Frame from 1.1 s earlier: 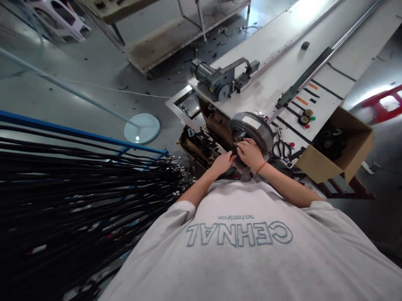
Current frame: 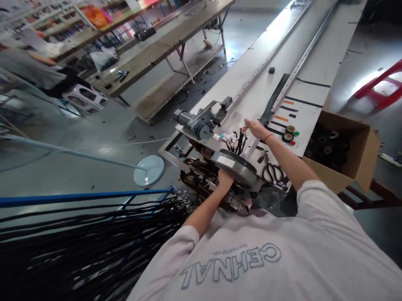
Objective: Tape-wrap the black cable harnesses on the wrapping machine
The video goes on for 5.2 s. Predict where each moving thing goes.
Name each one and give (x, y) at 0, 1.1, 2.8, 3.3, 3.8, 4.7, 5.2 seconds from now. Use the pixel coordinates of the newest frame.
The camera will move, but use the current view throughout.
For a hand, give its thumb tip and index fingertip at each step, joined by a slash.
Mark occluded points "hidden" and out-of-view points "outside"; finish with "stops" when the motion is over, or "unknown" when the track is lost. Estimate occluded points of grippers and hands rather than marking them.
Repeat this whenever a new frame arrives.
black cable harness with connectors: (235, 145) (236, 147) hidden (227, 180) (223, 181) (221, 189) (219, 189)
sliding clamp with long dark arm: (274, 99) (257, 131) (252, 136) stops
right hand: (246, 118)/(246, 128) (249, 124)/(247, 126) (265, 171)/(263, 163) (282, 162)/(301, 163) stops

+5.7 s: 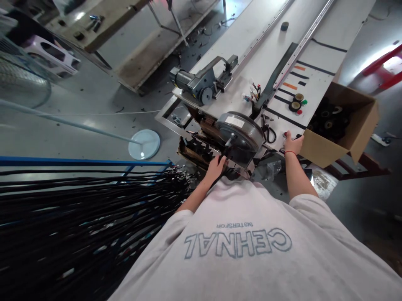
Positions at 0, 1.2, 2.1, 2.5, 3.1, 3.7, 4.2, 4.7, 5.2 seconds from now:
left hand: (224, 156)/(224, 163) (217, 176)/(216, 180) (223, 157)/(222, 161) (221, 169)/(220, 171) (218, 170)/(217, 176) (222, 166)/(222, 171) (221, 160)/(221, 160) (232, 156)/(226, 160) (225, 163)/(225, 169)

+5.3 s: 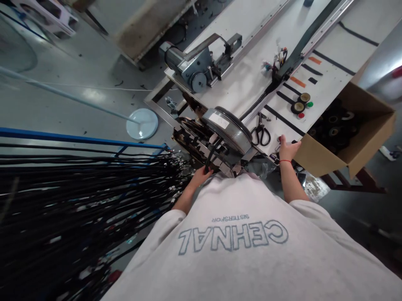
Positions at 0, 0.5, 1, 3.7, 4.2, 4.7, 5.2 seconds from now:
black cable harness with connectors: (211, 156) (205, 155) (210, 151) (256, 98) (254, 98) (221, 140) (219, 144)
black scissors: (261, 132) (261, 132) (261, 132) (256, 160) (231, 183) (263, 142) (263, 136)
left hand: (215, 170)/(211, 172) (200, 167)/(198, 174) (209, 162)/(207, 167) (211, 131)/(207, 127) (210, 134)/(205, 141) (222, 137)/(223, 142) (222, 145)/(222, 141)
right hand: (282, 134)/(299, 139) (281, 137)/(297, 140) (287, 135)/(298, 141) (248, 153)/(250, 151) (235, 162)/(236, 181) (259, 144)/(262, 149) (298, 114)/(304, 109)

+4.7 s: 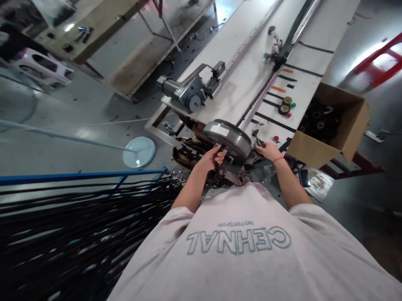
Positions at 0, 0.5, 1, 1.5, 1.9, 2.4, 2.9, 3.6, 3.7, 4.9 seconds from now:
black cable harness with connectors: (221, 149) (220, 153) (217, 164) (213, 158) (210, 154) (213, 157) (215, 165) (210, 172) (212, 172) (218, 165)
left hand: (221, 147)/(223, 151) (222, 155)/(221, 151) (207, 171)/(209, 184) unknown
right hand: (255, 148)/(259, 151) (283, 115)/(287, 110) (282, 119)/(287, 109) (271, 114)/(273, 108) (218, 158)/(216, 154) (216, 155)/(209, 148) (241, 147)/(242, 135) (279, 134)/(294, 135) (279, 135)/(294, 135) (278, 133)/(291, 134)

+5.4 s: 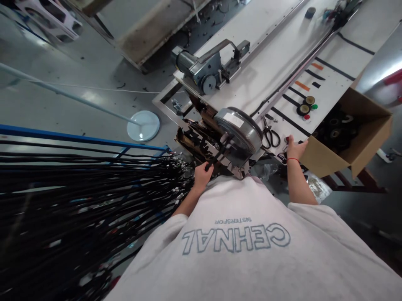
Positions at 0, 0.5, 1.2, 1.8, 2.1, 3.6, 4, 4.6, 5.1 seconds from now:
black cable harness with connectors: (215, 158) (220, 151) (218, 155) (213, 149) (215, 143) (217, 167) (218, 161) (229, 149) (224, 161)
left hand: (212, 165)/(210, 171) (220, 153)/(219, 157) (217, 161)/(217, 165) (215, 152)/(204, 139) (221, 146)/(202, 130) (211, 176)/(212, 178) (214, 167)/(217, 167) (230, 152)/(229, 152) (216, 171)/(216, 171)
right hand: (290, 136)/(305, 139) (289, 136)/(306, 139) (291, 136)/(305, 139) (290, 138)/(304, 141) (290, 140)/(303, 142) (298, 136)/(302, 144) stops

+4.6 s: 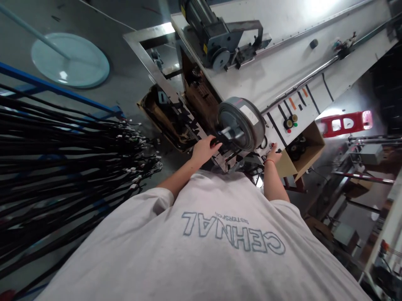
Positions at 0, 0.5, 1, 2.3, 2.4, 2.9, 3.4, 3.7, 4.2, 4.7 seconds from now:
black cable harness with connectors: (219, 140) (205, 149) (205, 148) (207, 146) (208, 144) (215, 140) (208, 144) (215, 138) (215, 140) (213, 143)
left hand: (219, 144)/(217, 142) (194, 158)/(193, 158) (200, 154)/(198, 149) (206, 150)/(203, 154) (208, 147)/(205, 151) (215, 145)/(212, 146) (202, 151)/(200, 154) (211, 146)/(208, 149) (213, 147)/(211, 146) (209, 149)/(206, 155)

